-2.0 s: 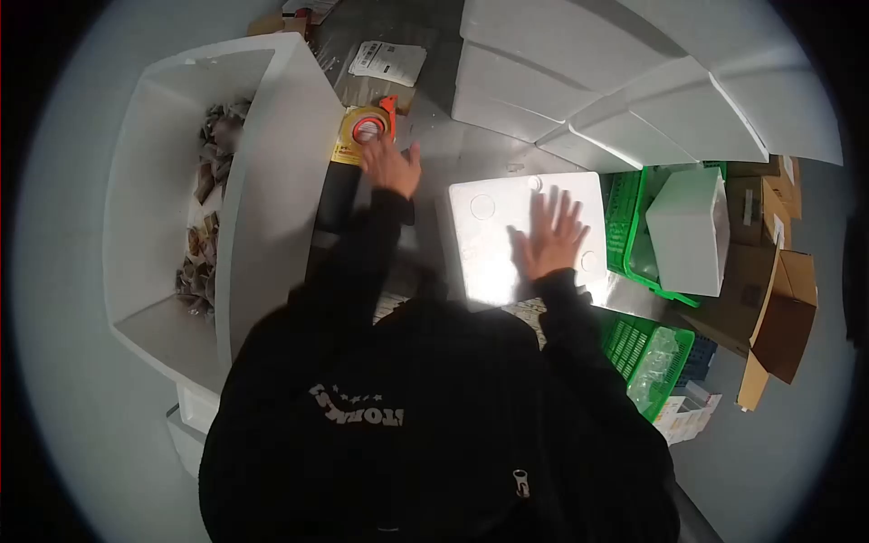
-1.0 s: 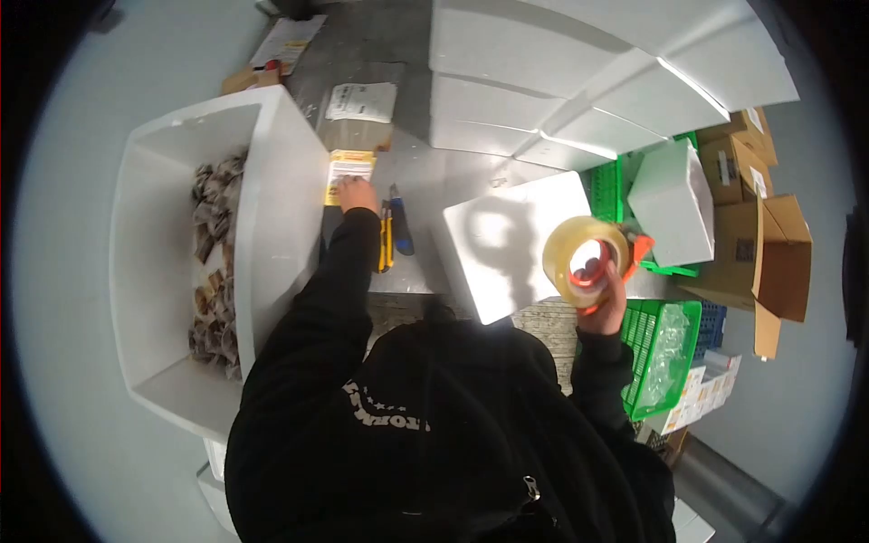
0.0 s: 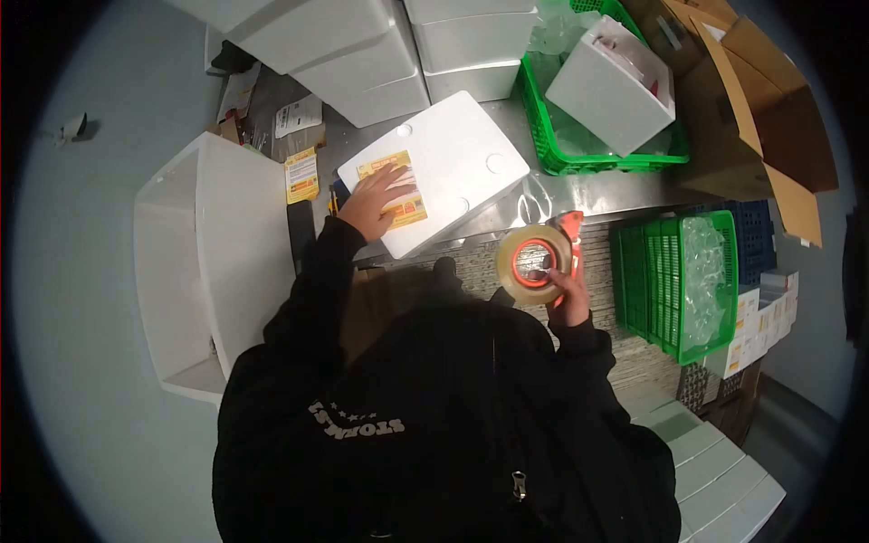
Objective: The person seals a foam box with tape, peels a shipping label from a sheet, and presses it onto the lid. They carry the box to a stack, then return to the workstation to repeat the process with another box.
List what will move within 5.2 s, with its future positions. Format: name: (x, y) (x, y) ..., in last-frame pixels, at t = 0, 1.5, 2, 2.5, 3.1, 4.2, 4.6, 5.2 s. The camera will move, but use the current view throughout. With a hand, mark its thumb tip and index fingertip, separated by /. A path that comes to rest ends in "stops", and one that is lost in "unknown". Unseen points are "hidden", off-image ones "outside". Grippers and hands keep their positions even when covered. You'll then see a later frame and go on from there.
white lidded foam box: (433, 174) (449, 184) (441, 178) (433, 171) (433, 171) (436, 176) (432, 181) (426, 172)
orange tape dispenser with clear tape roll: (536, 262) (469, 263) (479, 277) (463, 276) (432, 274) (456, 287) (472, 298) (488, 152)
left hand: (399, 208)/(411, 186) (392, 142)/(391, 142) (410, 131)/(397, 133) (460, 232)/(479, 205) (412, 231)/(420, 232) (377, 165)/(369, 156) (447, 253)/(444, 249) (375, 190)/(366, 190)
right hand: (553, 275)/(561, 241) (474, 294)/(477, 253) (475, 292)/(480, 266) (473, 304)/(476, 294) (440, 306)/(429, 264) (453, 305)/(452, 275) (439, 295)/(445, 295) (505, 151)/(502, 153)

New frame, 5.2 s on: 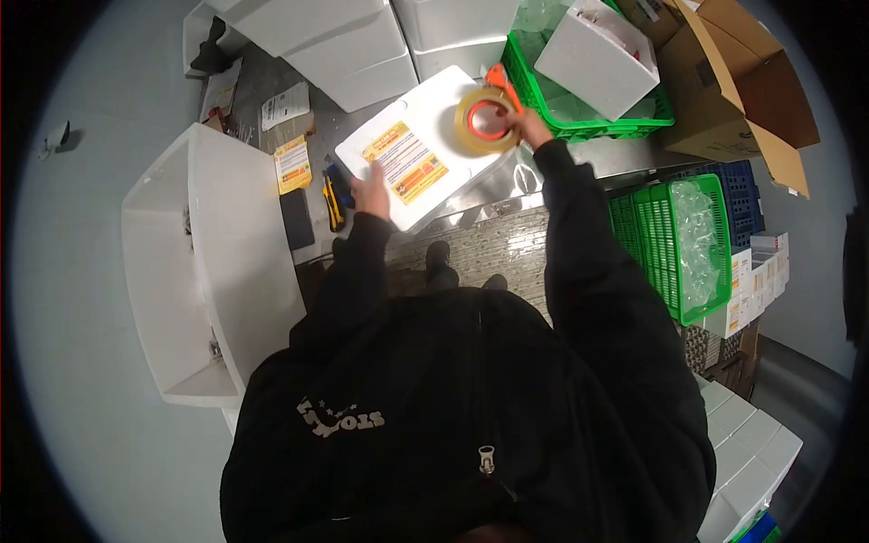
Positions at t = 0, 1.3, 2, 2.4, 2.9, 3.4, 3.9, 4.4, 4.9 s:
white lidded foam box: (424, 147) (448, 173) (455, 159) (455, 159) (455, 159) (455, 159) (455, 159) (463, 148) (461, 160)
orange tape dispenser with clear tape roll: (487, 119) (518, 224) (537, 248) (578, 252) (604, 210) (600, 224) (589, 205) (513, 301) (417, 265)
left hand: (375, 165)/(364, 168) (384, 130)/(372, 120) (509, 196)/(504, 209) (515, 205)/(522, 222) (515, 115)/(510, 116) (444, 85)/(428, 59) (564, 134)/(561, 129) (518, 169)/(529, 141) (458, 280)/(439, 274)
right hand: (503, 119)/(498, 122) (524, 253)/(518, 210) (508, 262)/(508, 250) (584, 277)/(582, 238) (605, 237)/(609, 187) (610, 220)/(592, 193) (602, 196)/(590, 182) (522, 305)/(538, 268) (418, 280)/(420, 256)

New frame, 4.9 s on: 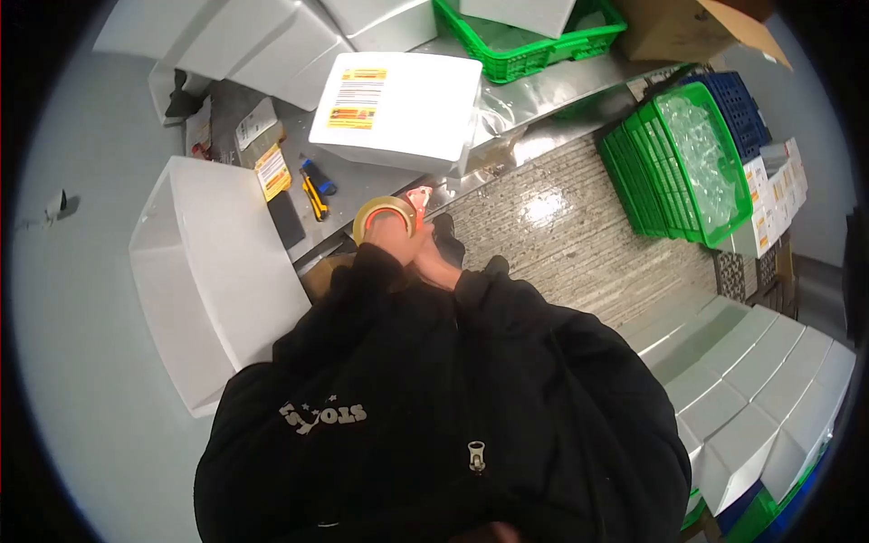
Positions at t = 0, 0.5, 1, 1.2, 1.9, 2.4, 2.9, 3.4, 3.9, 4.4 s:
white lidded foam box: (396, 109) (382, 107) (386, 98) (393, 113) (389, 117) (381, 147) (385, 145) (398, 148) (420, 127) (440, 122)
orange tape dispenser with clear tape roll: (388, 224) (335, 184) (305, 124) (339, 195) (323, 144) (290, 143) (323, 124) stops
left hand: (425, 225)/(408, 226) (360, 201)/(341, 194) (301, 153)/(303, 137) (346, 218)/(349, 201) (314, 173)/(318, 157) (307, 160)/(300, 151) (344, 111)/(336, 118) (319, 142)/(345, 121) (280, 152)/(295, 131) (251, 122)/(238, 134)
right hand: (393, 239)/(394, 217) (441, 113)/(459, 101) (443, 92)/(462, 68) (423, 56)/(465, 54) (361, 64)/(386, 51) (322, 102)/(333, 96) (328, 96)/(317, 63) (326, 104)/(348, 93) (403, 65)/(443, 58) (476, 60)/(490, 60)

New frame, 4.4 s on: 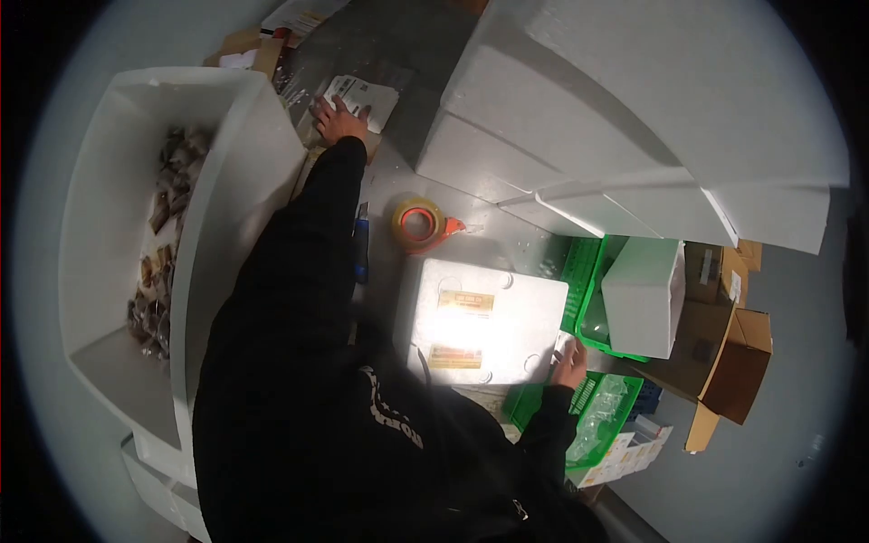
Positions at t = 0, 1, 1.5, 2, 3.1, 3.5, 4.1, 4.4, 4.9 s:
white barcode shipping label: (361, 103) (525, 411) (548, 430) (573, 421) (602, 428) (524, 341) (532, 339) (539, 345) (523, 339)
white label backing sheet: hidden hidden hidden (598, 417) (622, 431) (554, 456) (504, 378) hidden hidden
left hand: (362, 104)/(338, 95) (493, 421)/(558, 385) (522, 436)/(587, 405) (581, 422)/(589, 407) (621, 384)/(640, 384) (543, 317)/(579, 291) (515, 360)/(555, 347) (520, 392)/(549, 370) (519, 420)/(544, 402)
right hand: (572, 343)/(574, 339) (604, 410)/(598, 395) (614, 425)/(607, 420) (608, 423)/(603, 420) (633, 433)/(646, 414) (575, 460)/(563, 447) (507, 377)/(513, 369) (529, 327)/(527, 318) (511, 341)/(512, 337)

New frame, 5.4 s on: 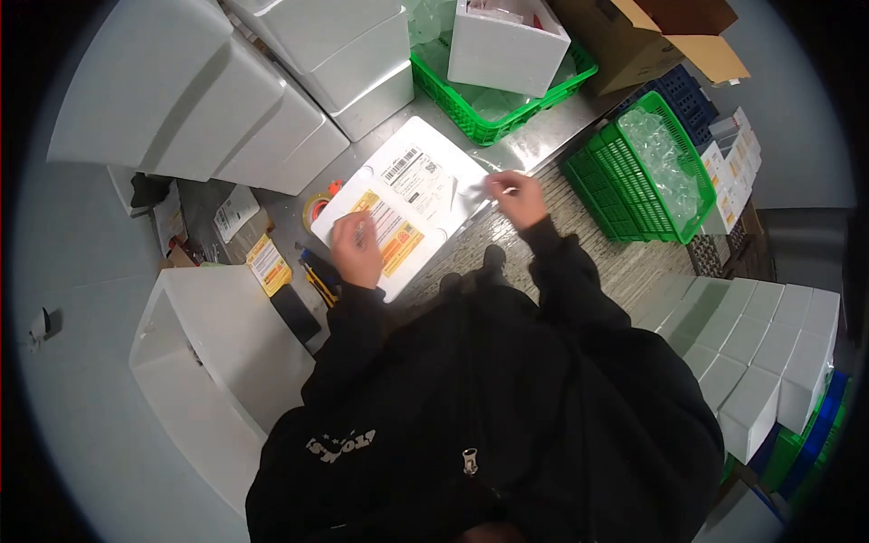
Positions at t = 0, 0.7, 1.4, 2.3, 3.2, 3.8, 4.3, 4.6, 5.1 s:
left hand: (368, 223)/(366, 215) (404, 213)/(405, 209) (427, 184)/(430, 180) (424, 183)/(428, 177) (437, 178)/(448, 172) (442, 179)/(454, 163) stops
right hand: (488, 186)/(489, 181) (453, 186)/(459, 186) (459, 179)/(458, 174) (465, 178)/(464, 175) (450, 190)/(459, 188) (470, 180)/(474, 182) (456, 187)/(463, 188) (454, 186)/(460, 183) (449, 189)/(458, 192)

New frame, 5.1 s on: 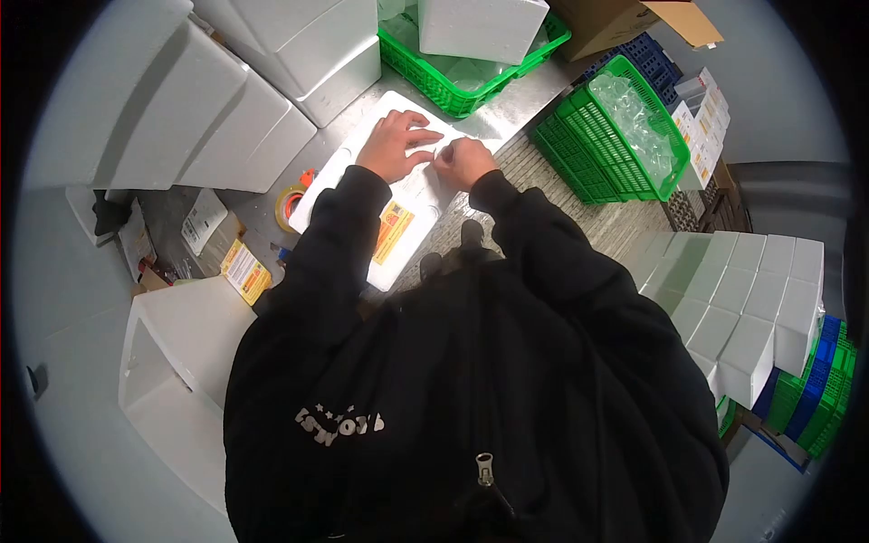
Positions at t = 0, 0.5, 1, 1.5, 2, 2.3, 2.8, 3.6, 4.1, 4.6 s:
white lidded foam box: (388, 189) (388, 189) (388, 189) (388, 189) (388, 189) (388, 189) (384, 188) (665, 227) (717, 176) (739, 138)
white barcode shipping label: (420, 168) (419, 167) (420, 168) (420, 168) (422, 163) (404, 160) stops
left hand: (430, 157)/(439, 140) (427, 155)/(436, 137) (429, 158)/(437, 140) (430, 156)/(436, 139) (428, 154)/(430, 119) (503, 207)/(488, 166) (272, 206)/(297, 183) (642, 160)/(646, 173) (719, 152)/(714, 154) (735, 120)/(731, 122)
right hand: (436, 164)/(446, 165) (456, 157)/(469, 159) (448, 167)/(453, 166) (445, 169)/(453, 169) (463, 169)/(483, 161) (542, 158)/(550, 172) (465, 130)/(456, 127) (694, 238)/(686, 230) (734, 190)/(722, 183) (755, 144)/(745, 138)

